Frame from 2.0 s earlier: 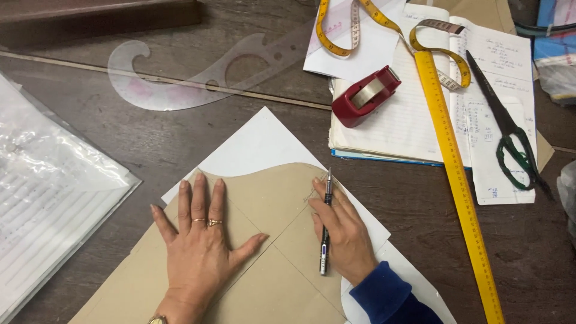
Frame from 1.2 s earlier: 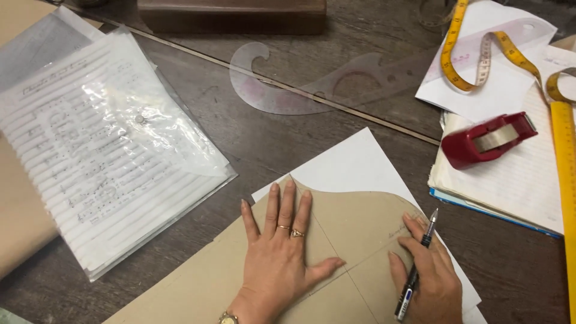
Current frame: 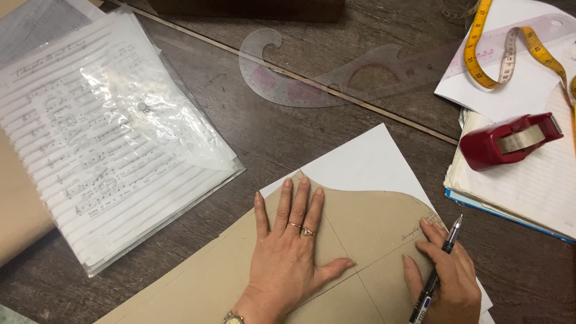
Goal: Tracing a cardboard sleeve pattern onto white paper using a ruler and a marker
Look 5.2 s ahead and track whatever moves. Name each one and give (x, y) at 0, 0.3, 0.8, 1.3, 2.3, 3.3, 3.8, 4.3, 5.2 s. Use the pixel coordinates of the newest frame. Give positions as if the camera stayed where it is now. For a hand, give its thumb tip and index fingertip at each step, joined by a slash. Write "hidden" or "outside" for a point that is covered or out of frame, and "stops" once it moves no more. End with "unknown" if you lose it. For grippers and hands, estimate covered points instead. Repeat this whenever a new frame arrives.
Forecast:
black and silver pen: (437, 269) (438, 271) (441, 262) (440, 262) (438, 267) (442, 268) (439, 270) (436, 266) outside
left hand: (353, 264)/(320, 188) (354, 264)/(323, 190) (355, 259)/(326, 185) (359, 259)/(330, 188) (353, 257)/(322, 185) (355, 257)/(324, 187) (357, 285)/(319, 186) (363, 288)/(320, 187) (363, 289)/(319, 187)
right hand: (406, 253)/(419, 246) (409, 257)/(420, 246) (413, 249)/(426, 247) (415, 249)/(429, 247) (411, 251)/(422, 247) (417, 252)/(426, 249) (420, 260)/(430, 257) (412, 260)/(429, 260) outside

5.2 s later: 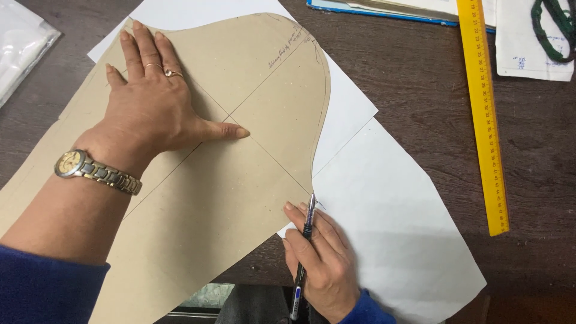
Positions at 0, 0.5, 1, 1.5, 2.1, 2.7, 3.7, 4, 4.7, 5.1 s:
black and silver pen: (303, 257) (303, 256) (303, 255) (304, 257) (304, 257) (303, 257) (266, 70) (265, 71) (265, 70) (339, 56)
left hand: (245, 137)/(155, 32) (245, 137)/(155, 32) (246, 137)/(153, 32) (246, 138)/(154, 31) (246, 137)/(153, 32) (246, 136)/(154, 31) (255, 143)/(161, 35) (255, 144)/(161, 32) (253, 136)/(158, 15) (250, 129)/(174, 21)
right hand: (289, 236)/(289, 235) (286, 236)/(289, 236) (285, 236)/(289, 237) (284, 236)/(290, 237) (282, 238)/(289, 237) (284, 238)/(290, 236) (246, 69)/(251, 43) (246, 64)/(253, 49) (244, 70)/(250, 51) (321, 39)/(327, 30)

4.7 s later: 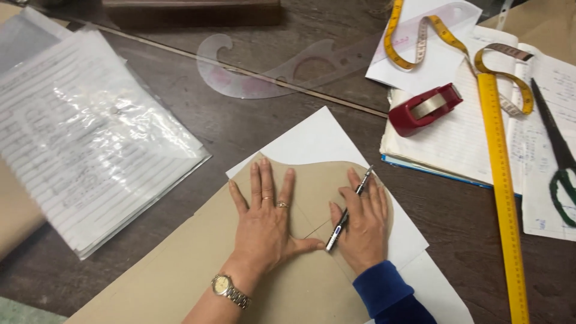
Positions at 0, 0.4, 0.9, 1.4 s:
black and silver pen: (349, 208) (410, 217) (406, 200) (399, 204)
left hand: (326, 248)/(289, 169) (325, 243)/(295, 170) (326, 245)/(297, 172) (215, 249)/(179, 221)
right hand: (333, 204)/(340, 192) (397, 201)/(402, 196) (385, 191)/(392, 187) (385, 196)/(389, 195)

